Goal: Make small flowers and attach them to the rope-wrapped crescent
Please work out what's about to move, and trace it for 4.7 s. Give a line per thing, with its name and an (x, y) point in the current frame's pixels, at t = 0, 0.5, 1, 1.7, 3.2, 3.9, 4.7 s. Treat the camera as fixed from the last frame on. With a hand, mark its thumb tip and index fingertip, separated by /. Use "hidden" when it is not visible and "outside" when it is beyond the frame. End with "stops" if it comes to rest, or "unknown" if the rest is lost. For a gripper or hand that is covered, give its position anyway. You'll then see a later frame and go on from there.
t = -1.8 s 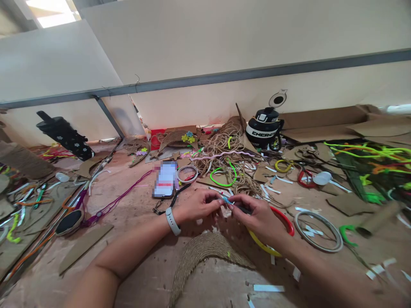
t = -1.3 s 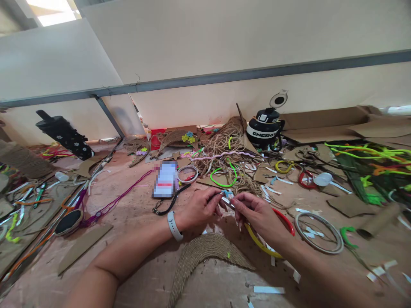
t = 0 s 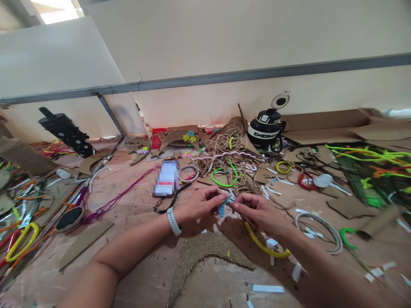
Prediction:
light blue cord flower: (226, 203) (226, 195) (228, 201) (228, 208) (228, 194) (229, 199) (233, 198)
left hand: (230, 196)/(225, 204) (223, 186)/(220, 192) (229, 197)/(223, 207) (230, 203)/(221, 212) (232, 197)/(227, 194) (229, 198)/(224, 197) (230, 199)/(226, 199)
right hand: (231, 202)/(238, 212) (229, 201)/(228, 207) (230, 199)/(231, 206) (230, 211)/(230, 216) (231, 198)/(229, 200) (236, 208)/(230, 202) (234, 204)/(239, 199)

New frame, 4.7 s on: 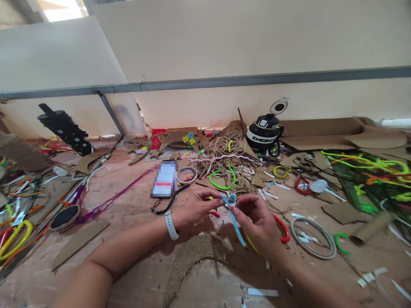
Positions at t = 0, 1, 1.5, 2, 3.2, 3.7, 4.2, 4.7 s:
light blue cord flower: (231, 201) (211, 198) (211, 206) (209, 200) (209, 197) (211, 195) (210, 195) (208, 198)
left hand: (228, 201)/(224, 201) (209, 192)/(216, 189) (208, 202)/(210, 197) (207, 197)/(207, 200) (210, 198)/(209, 194) stops
right hand: (232, 207)/(237, 202) (210, 195)/(211, 195) (209, 203)/(212, 204) (210, 202)/(211, 200) (215, 197)/(212, 194) (215, 194)/(215, 192) (212, 196)/(213, 192) (214, 200)/(216, 204)

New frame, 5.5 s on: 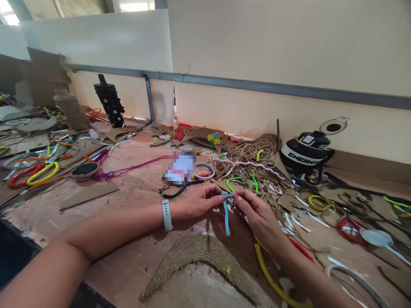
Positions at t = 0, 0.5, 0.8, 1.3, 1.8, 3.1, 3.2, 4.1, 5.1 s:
left hand: (231, 198)/(229, 200) (225, 188)/(221, 189) (228, 197)/(226, 197) (226, 192)/(225, 191) (230, 194)/(228, 197) (222, 193)/(224, 192) (223, 193)/(225, 193) (222, 202)/(226, 202) (224, 205)/(229, 204)
right hand: (234, 196)/(230, 199) (226, 205)/(230, 214) (240, 202)/(244, 215) (234, 208)/(237, 216) (232, 205)/(232, 206) (230, 198)/(230, 200) stops

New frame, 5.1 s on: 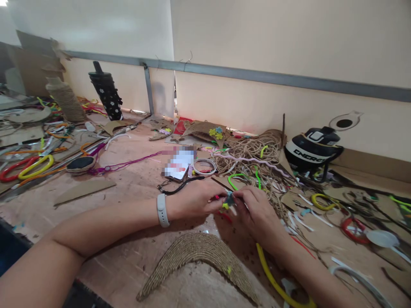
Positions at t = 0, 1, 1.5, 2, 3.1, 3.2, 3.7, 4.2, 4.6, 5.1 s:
light blue cord flower: (230, 199) (228, 196) (229, 199) (226, 197) (224, 205) (224, 205) (223, 205) (227, 200) (226, 201) (227, 197)
left hand: (226, 203)/(232, 203) (226, 193)/(229, 193) (226, 200)/(231, 199) (221, 204)/(224, 203) (221, 199)/(226, 203) (221, 199)/(225, 204) (223, 199)/(226, 203) (228, 198)/(230, 202) stops
right hand: (235, 198)/(230, 198) (230, 200)/(226, 197) (233, 200)/(225, 199) (234, 203)/(223, 197) (230, 203)/(224, 197) (230, 203)/(224, 197) (230, 205)/(223, 195) (234, 200)/(227, 194) stops

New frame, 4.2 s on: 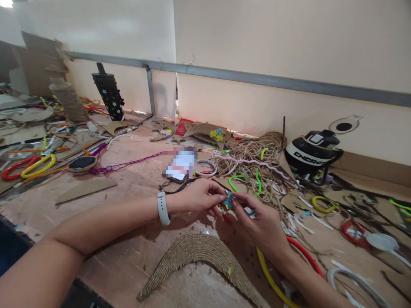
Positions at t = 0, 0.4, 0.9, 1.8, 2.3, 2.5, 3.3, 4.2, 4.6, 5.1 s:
left hand: (229, 199)/(231, 203) (229, 200)/(229, 205) (228, 198)/(229, 203) (224, 199)/(227, 202) (223, 202)/(224, 207) (224, 202)/(227, 206) (231, 203)/(232, 195) (234, 205)/(232, 198) (232, 213)/(231, 198) (235, 201)/(231, 194)
right hand: (235, 201)/(228, 196) (232, 202)/(232, 191) (233, 201)/(232, 196) (230, 202)/(228, 201) (234, 206)/(228, 204) (233, 207)/(228, 207) (235, 202)/(228, 201) (235, 200)/(232, 208) (236, 199)/(231, 205) (236, 197)/(231, 204)

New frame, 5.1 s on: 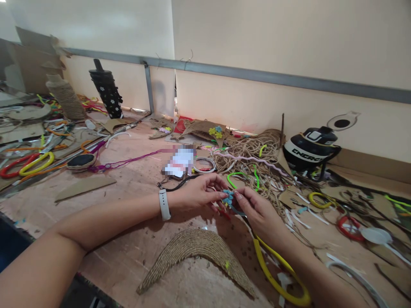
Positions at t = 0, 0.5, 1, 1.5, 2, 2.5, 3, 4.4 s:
light blue cord flower: (229, 198) (227, 197) (228, 200) (227, 205) (226, 212) (225, 215) (227, 213) (227, 202)
left hand: (233, 196)/(229, 191) (230, 193)/(227, 189) (232, 198)/(227, 194) (233, 203)/(230, 201) (233, 211)/(230, 206) (226, 212)/(231, 210) (231, 212)/(233, 206) (231, 194)/(225, 204)
right hand: (234, 193)/(229, 200) (232, 195)/(229, 202) (240, 201)/(233, 202) (238, 203)/(228, 203) (236, 214)/(231, 220) (231, 216)/(233, 226) (233, 214)/(232, 224) (234, 201)/(231, 209)

